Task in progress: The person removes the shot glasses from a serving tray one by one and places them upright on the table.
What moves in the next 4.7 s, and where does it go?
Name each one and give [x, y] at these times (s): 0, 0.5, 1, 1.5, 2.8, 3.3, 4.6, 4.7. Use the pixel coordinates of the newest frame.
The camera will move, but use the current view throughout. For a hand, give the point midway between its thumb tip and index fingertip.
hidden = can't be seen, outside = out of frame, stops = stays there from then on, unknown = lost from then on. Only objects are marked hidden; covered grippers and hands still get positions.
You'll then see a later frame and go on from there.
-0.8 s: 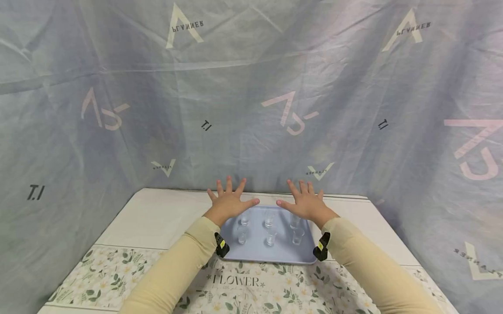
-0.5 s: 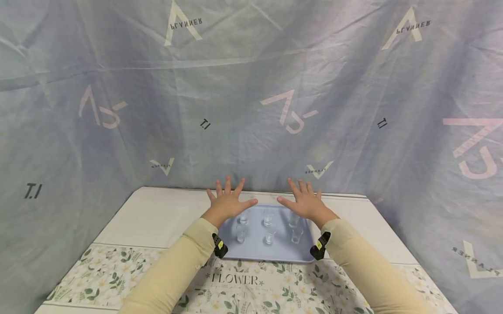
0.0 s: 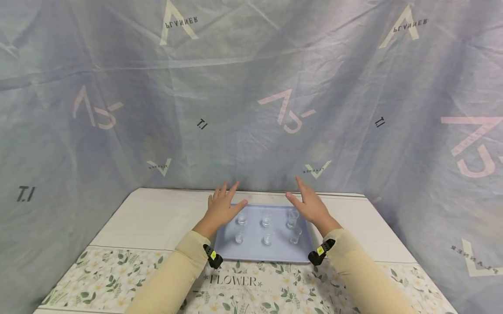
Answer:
clear shot glass: [292, 219] [292, 219] [292, 219] [292, 219] [295, 216] [297, 217] [311, 209] [313, 209]
left hand: [243, 191] [234, 200] [231, 207] [229, 215] [233, 211] stops
right hand: [293, 185] [299, 190] [300, 201] [296, 206] [296, 208] [298, 207] [316, 200] [318, 200]

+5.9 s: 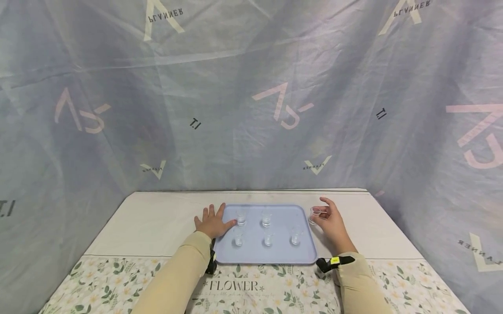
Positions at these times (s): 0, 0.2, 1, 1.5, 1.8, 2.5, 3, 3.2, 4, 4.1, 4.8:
clear shot glass: [296, 236] [296, 236] [296, 236] [296, 236] [296, 236] [296, 236] [296, 236] [296, 236] [297, 235] [297, 235] [307, 229]
right hand: [317, 207] [317, 208] [319, 204] [319, 199] [317, 196] [304, 211] [299, 222] [297, 224] [297, 226] [297, 226] [310, 214]

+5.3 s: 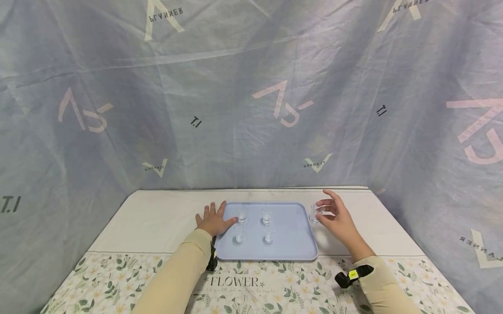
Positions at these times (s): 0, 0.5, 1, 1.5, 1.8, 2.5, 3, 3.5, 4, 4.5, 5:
clear shot glass: [317, 215] [326, 209] [333, 207] [333, 209] [332, 211] stops
right hand: [321, 203] [330, 198] [337, 198] [337, 201] [337, 203] [337, 206] [337, 206] [336, 206] [328, 195] [293, 194] [277, 197]

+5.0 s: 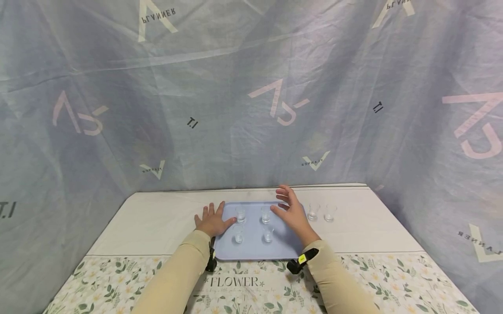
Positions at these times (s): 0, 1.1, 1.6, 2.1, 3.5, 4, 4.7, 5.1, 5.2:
clear shot glass: [266, 215] [267, 215] [267, 214] [271, 212] [307, 209] [317, 215] [317, 222] stops
right hand: [275, 196] [268, 205] [268, 204] [271, 199] [310, 198] [318, 202] [319, 210] stops

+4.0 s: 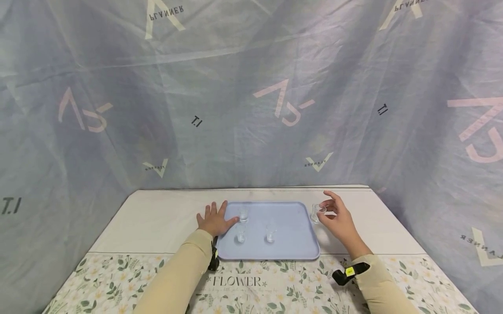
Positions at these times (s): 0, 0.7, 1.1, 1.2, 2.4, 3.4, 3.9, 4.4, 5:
right hand: [322, 203] [323, 211] [322, 213] [322, 213] [323, 207] [304, 202] [288, 210] [277, 219] [272, 223]

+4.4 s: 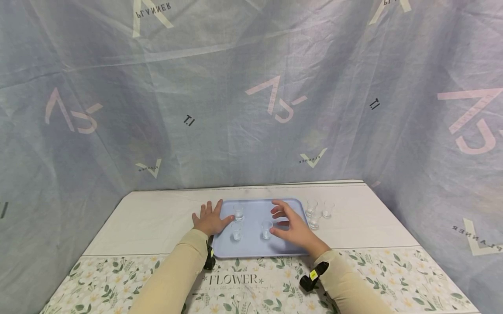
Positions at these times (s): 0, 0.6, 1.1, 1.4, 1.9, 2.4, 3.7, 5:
clear shot glass: [266, 231] [267, 230] [267, 230] [268, 230] [277, 225] [291, 213] [325, 200] [331, 215]
right hand: [271, 216] [267, 221] [266, 221] [266, 220] [275, 212] [291, 201] [328, 189] [333, 204]

